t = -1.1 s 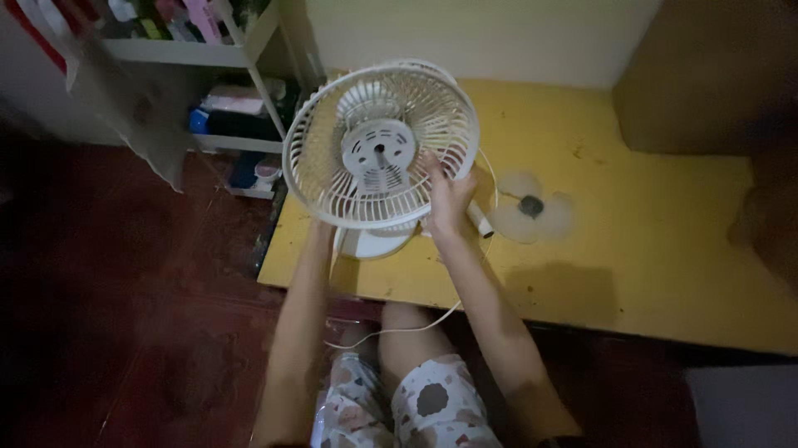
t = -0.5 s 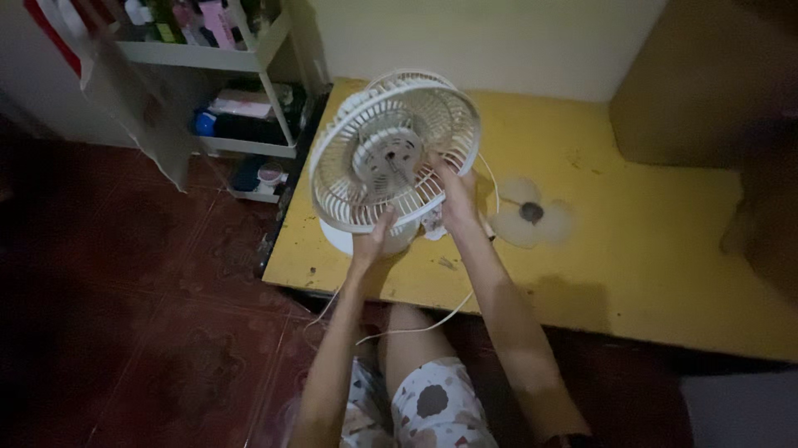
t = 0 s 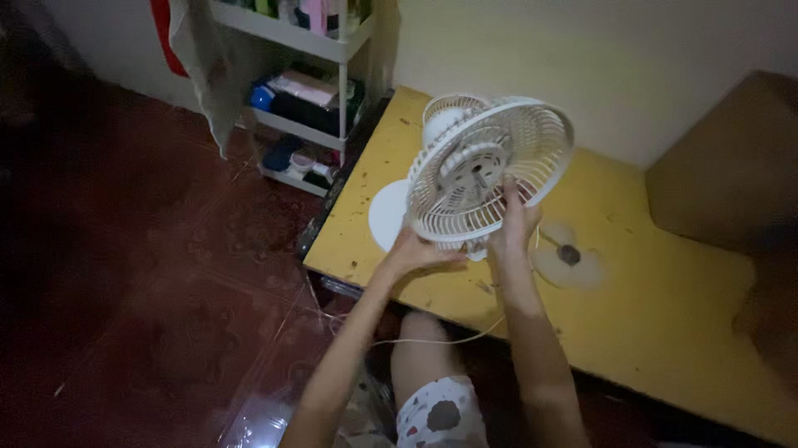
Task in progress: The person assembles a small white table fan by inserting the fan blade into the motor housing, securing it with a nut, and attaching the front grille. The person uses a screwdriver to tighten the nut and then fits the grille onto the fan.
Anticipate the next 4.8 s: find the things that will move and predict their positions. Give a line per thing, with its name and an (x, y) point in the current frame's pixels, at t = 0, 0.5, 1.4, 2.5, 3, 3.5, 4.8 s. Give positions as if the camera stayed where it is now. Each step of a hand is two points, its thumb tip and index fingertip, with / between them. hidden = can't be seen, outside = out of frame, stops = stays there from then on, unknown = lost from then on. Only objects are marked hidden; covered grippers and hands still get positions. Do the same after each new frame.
white rear fan grille: (486, 172) (469, 172) (461, 167) (452, 202) (475, 219) (443, 191) (544, 214)
white fan body with motor and base: (426, 180) (432, 197) (475, 208) (449, 194) (449, 194) (449, 194) (435, 192)
left hand: (459, 257)/(441, 198) (426, 234)/(370, 201) (433, 134)/(437, 102) (437, 167)/(441, 142) (462, 206)/(460, 141) (383, 268)/(385, 214) (396, 142)/(412, 141)
right hand: (507, 178)/(509, 181) (499, 177)/(504, 174) (497, 202)/(531, 189) (492, 215)/(499, 208) (512, 244)/(523, 233) (488, 211)/(494, 206) (563, 232)/(574, 222)

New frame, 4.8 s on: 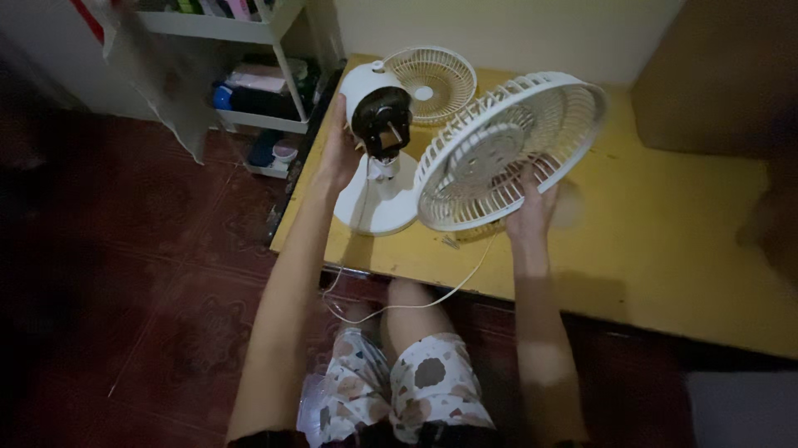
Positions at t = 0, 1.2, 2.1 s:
white rear fan grille: (507, 152) (425, 161) (397, 143)
left hand: (337, 104)/(363, 102) (291, 161)/(319, 121) (347, 187)/(324, 158)
right hand: (528, 167)/(541, 155) (477, 174)/(490, 165) (450, 141)/(462, 128)

